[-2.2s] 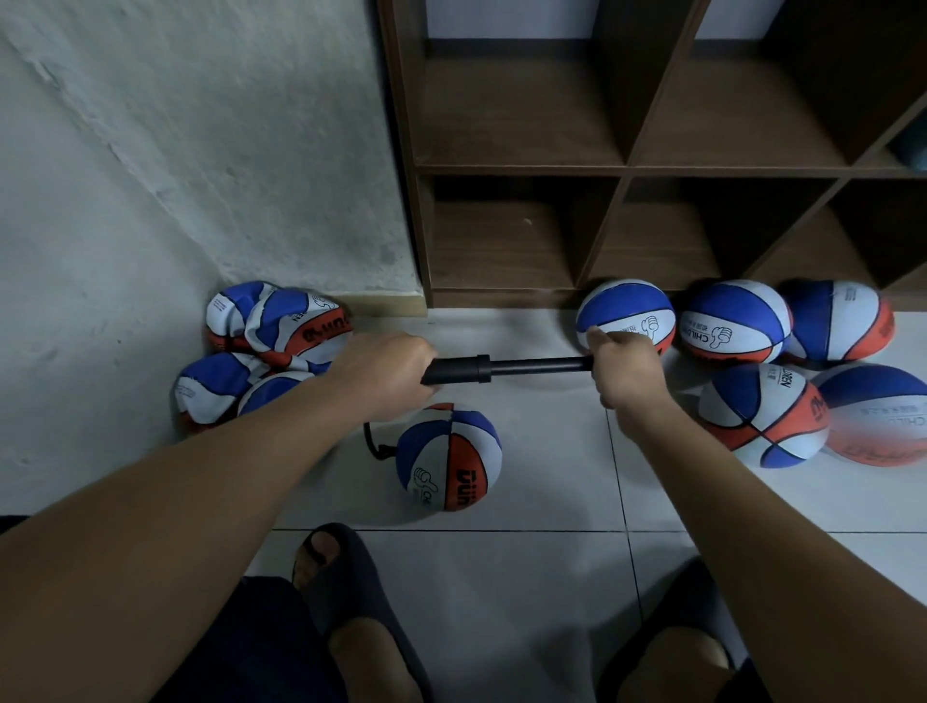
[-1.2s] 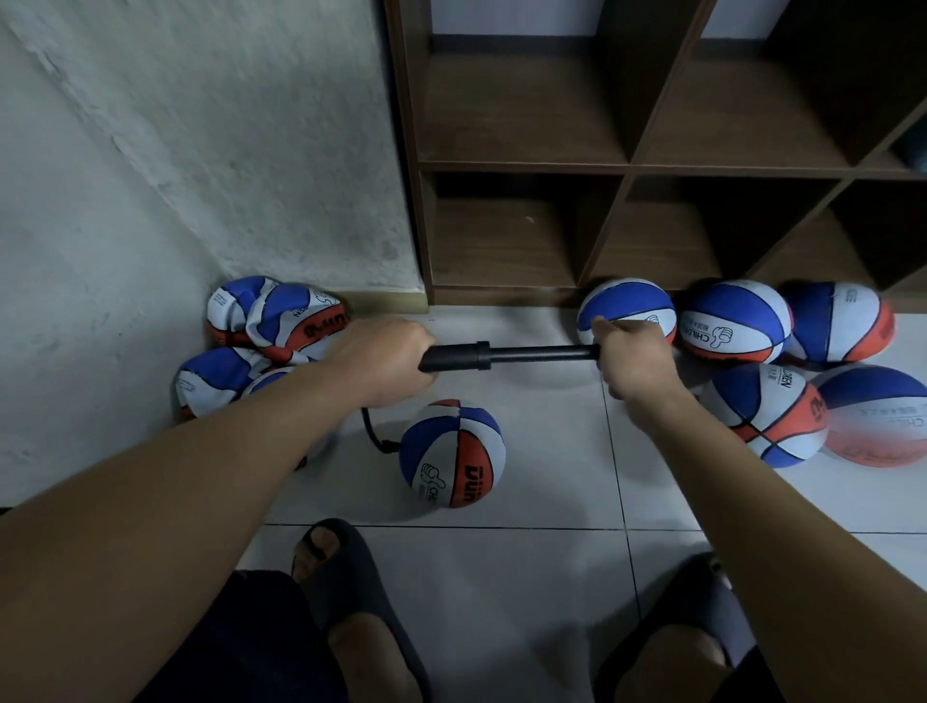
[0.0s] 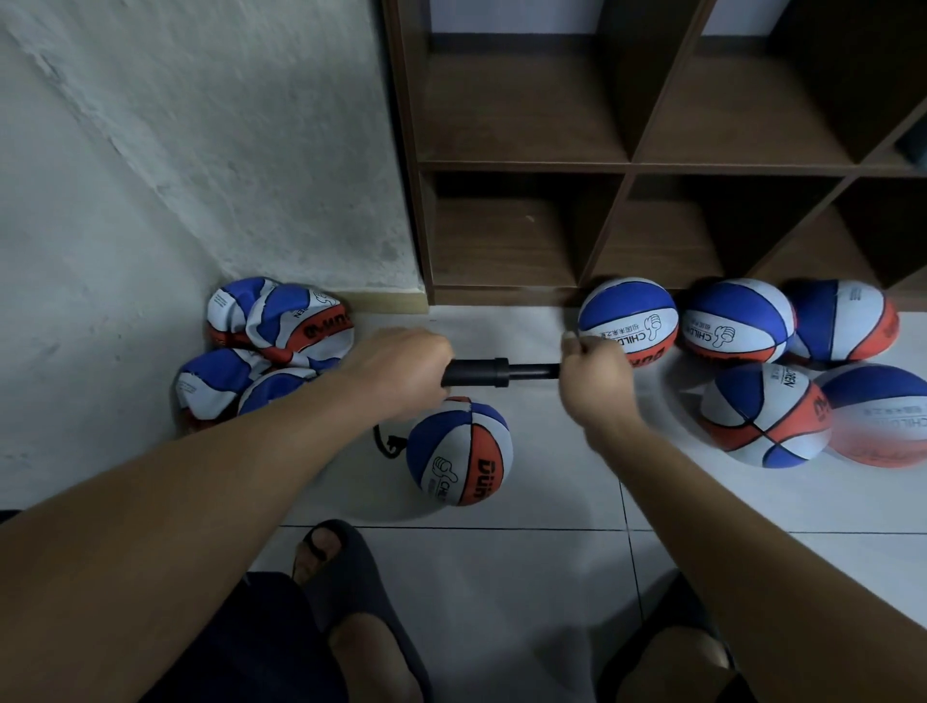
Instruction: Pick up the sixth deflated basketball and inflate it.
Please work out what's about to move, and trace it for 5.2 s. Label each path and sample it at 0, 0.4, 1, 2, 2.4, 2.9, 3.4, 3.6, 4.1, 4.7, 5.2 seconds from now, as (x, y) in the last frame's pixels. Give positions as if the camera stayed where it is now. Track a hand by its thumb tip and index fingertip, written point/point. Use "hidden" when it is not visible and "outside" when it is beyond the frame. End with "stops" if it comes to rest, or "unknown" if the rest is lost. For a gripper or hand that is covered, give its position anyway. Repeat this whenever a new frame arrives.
black hand pump with hose: (472, 373) (474, 377) (465, 373) (460, 370) (469, 387) (451, 364) (470, 385) (471, 381) (460, 364) (472, 380) (465, 379)
right hand: (572, 333)/(563, 365) (533, 335)/(528, 375) (588, 342)/(578, 363) (598, 329)/(590, 355) (524, 349)/(515, 384) (576, 328)/(577, 366) (527, 349)/(518, 385) (527, 348)/(519, 381) (590, 328)/(581, 353) (527, 345)/(516, 376) (583, 360)/(577, 373)

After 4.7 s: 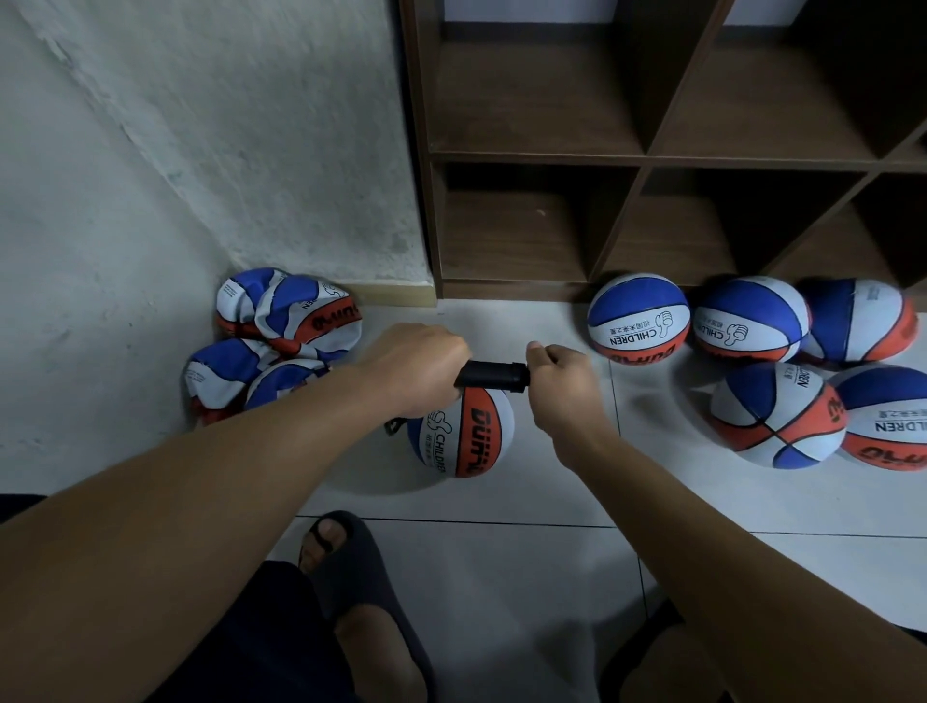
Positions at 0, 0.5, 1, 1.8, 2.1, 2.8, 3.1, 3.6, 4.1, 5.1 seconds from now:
right hand: (537, 340)/(526, 371) (594, 356)/(588, 369) (543, 341)/(528, 372) (568, 354)/(548, 389) (545, 345)/(532, 381) (555, 333)/(541, 367) (545, 337)/(532, 369) (594, 327)/(581, 351) (553, 333)/(542, 369) (540, 333)/(534, 371)

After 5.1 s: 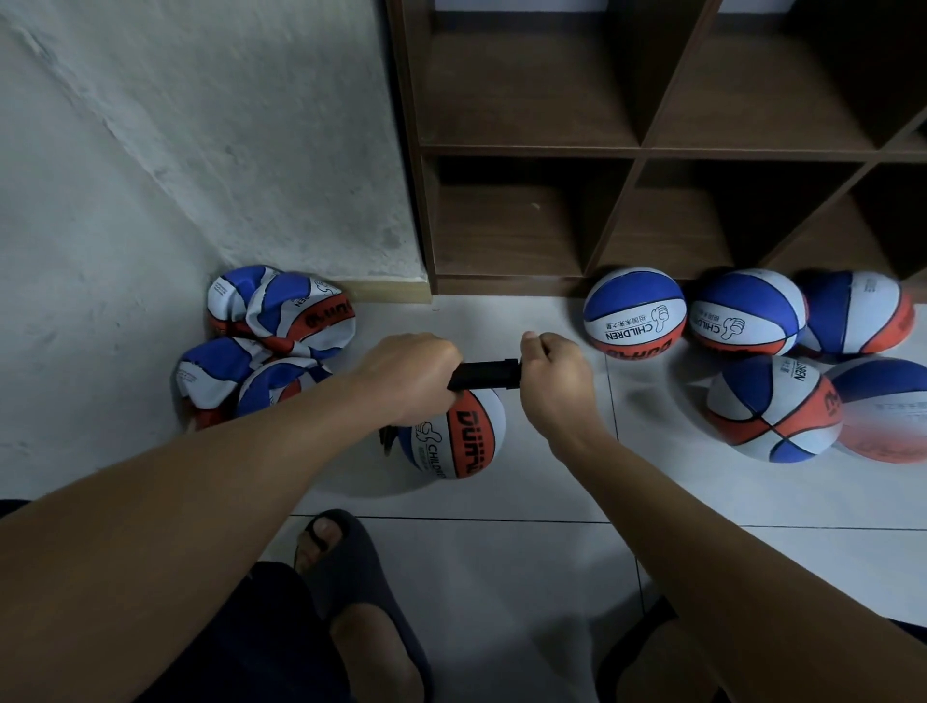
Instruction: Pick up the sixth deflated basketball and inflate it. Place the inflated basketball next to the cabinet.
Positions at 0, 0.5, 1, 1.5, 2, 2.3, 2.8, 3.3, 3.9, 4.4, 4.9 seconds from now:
black hand pump with hose: (475, 375) (456, 355) (456, 364) (369, 343) (404, 378) (445, 365) (463, 374) (447, 302) (468, 288) (439, 275) (275, 255)
blue, white and red basketball: (452, 431) (452, 431) (452, 431) (425, 420) (480, 427) (490, 418) (492, 416) (534, 422) (679, 410) (672, 400) (602, 394)
left hand: (444, 387)/(438, 390) (425, 362)/(410, 373) (429, 371)/(420, 375) (348, 365)/(337, 359) (403, 407)/(385, 408) (465, 387)/(456, 392) (465, 406)/(455, 404) (441, 339)/(428, 330) (442, 315)/(439, 311) (411, 311)/(406, 298) (257, 311)/(248, 296)
right hand: (533, 330)/(528, 368) (601, 312)/(590, 336) (510, 323)/(505, 356) (413, 409)/(412, 391) (473, 439)/(504, 380) (476, 446)/(504, 368) (466, 454)/(497, 363) (504, 456)/(547, 373) (638, 449)/(697, 372) (638, 424)/(686, 355) (420, 377)/(433, 324)

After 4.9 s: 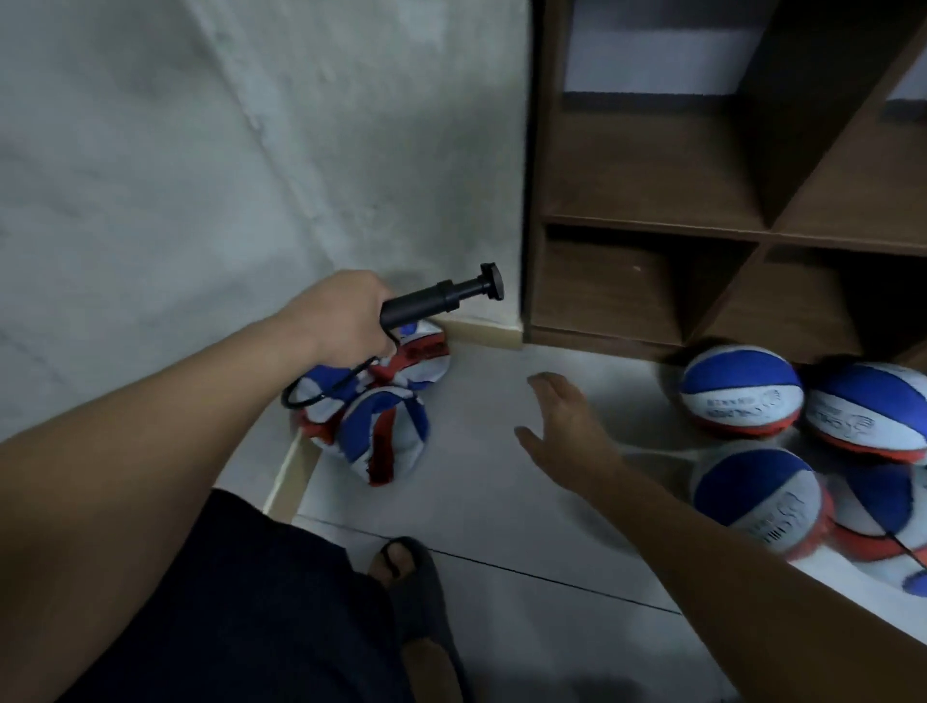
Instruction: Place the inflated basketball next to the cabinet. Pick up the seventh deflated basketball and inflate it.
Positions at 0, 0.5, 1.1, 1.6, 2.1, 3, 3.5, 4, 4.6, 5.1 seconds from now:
black hand pump with hose: (413, 306) (334, 318) (376, 312) (501, 327) (552, 364) (557, 354) (563, 348) (578, 366) (579, 386) (546, 372)
deflated blue, white and red basketball: (384, 433) (375, 430) (438, 447) (532, 475) (558, 466) (557, 447) (556, 439) (560, 446) (557, 462) (554, 497)
left hand: (390, 352)/(386, 338) (318, 368)/(313, 350) (358, 361)/(358, 347) (485, 370)/(488, 358) (532, 410)/(535, 395) (536, 397)/(543, 387) (539, 391)/(544, 380) (537, 397)/(541, 387) (540, 417)/(539, 407) (537, 404)/(543, 389)
right hand: (515, 429)/(533, 379) (388, 442)/(380, 379) (430, 445)/(451, 424) (533, 440)/(540, 420) (567, 441)/(570, 429) (564, 436)/(568, 411) (566, 434)/(570, 405) (560, 432)/(563, 404) (552, 435)/(551, 408) (557, 445)/(578, 436)

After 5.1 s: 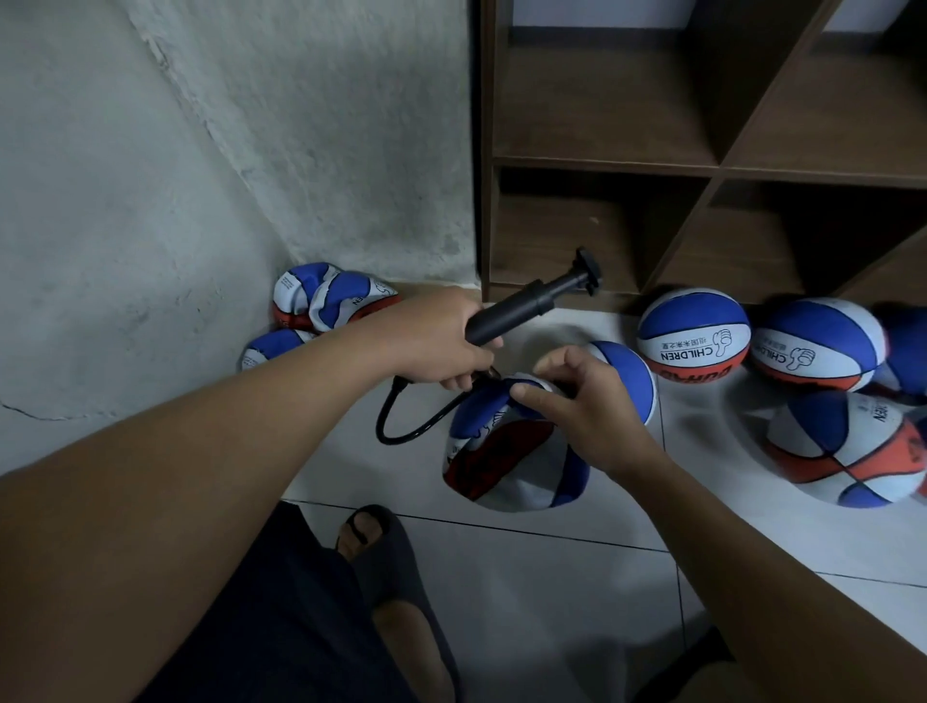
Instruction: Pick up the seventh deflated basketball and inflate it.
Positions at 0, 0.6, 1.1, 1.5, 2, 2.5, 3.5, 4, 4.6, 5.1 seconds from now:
black hand pump with hose: (501, 317) (507, 358) (481, 336) (499, 325) (463, 308) (465, 328) (468, 369) (479, 391) (512, 446) (487, 419)
deflated blue, white and red basketball: (516, 445) (523, 457) (488, 414) (522, 400) (510, 394) (494, 410) (523, 467) (522, 470) (516, 452) (516, 452)
left hand: (493, 351)/(500, 337) (478, 408)/(494, 380) (468, 386)/(472, 361) (495, 382)/(493, 357) (473, 366)/(461, 342) (467, 381)/(456, 356) (475, 405)/(467, 381) (476, 426)/(451, 415) (498, 474)/(477, 467) (471, 440)/(443, 437)
right hand: (516, 392)/(537, 382) (535, 380)/(547, 398) (519, 387)/(531, 402) (503, 383)/(518, 410) (507, 383)/(533, 413) (513, 393)/(543, 350) (494, 456)/(506, 411) (529, 444)/(529, 418) (556, 396)/(549, 436) (635, 403)/(630, 438)

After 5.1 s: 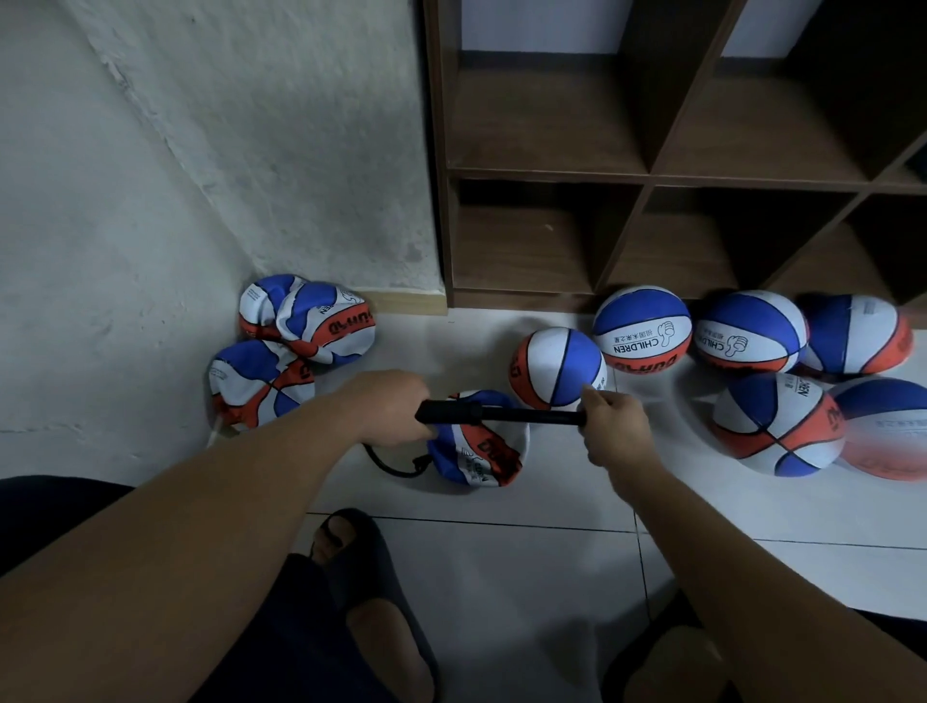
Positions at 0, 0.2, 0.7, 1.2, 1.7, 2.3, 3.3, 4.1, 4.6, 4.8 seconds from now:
black hand pump with hose: (452, 412) (466, 406) (484, 415) (482, 397) (481, 411) (478, 403) (491, 398) (486, 401) (485, 415) (467, 396)
left hand: (438, 432)/(410, 431) (445, 413)/(424, 421) (463, 427)/(446, 431) (453, 404)/(441, 412) (459, 419)/(442, 423) (456, 412)/(440, 415) (454, 401)/(450, 405) (447, 404)/(441, 407) (455, 424)/(448, 425) (443, 406)/(426, 412)
right hand: (587, 389)/(584, 421) (578, 383)/(574, 410) (536, 389)/(531, 421) (570, 372)/(562, 402) (527, 388)/(525, 414) (538, 376)/(533, 400) (559, 370)/(550, 404) (584, 380)/(576, 411) (533, 390)/(528, 423) (578, 372)/(573, 400)

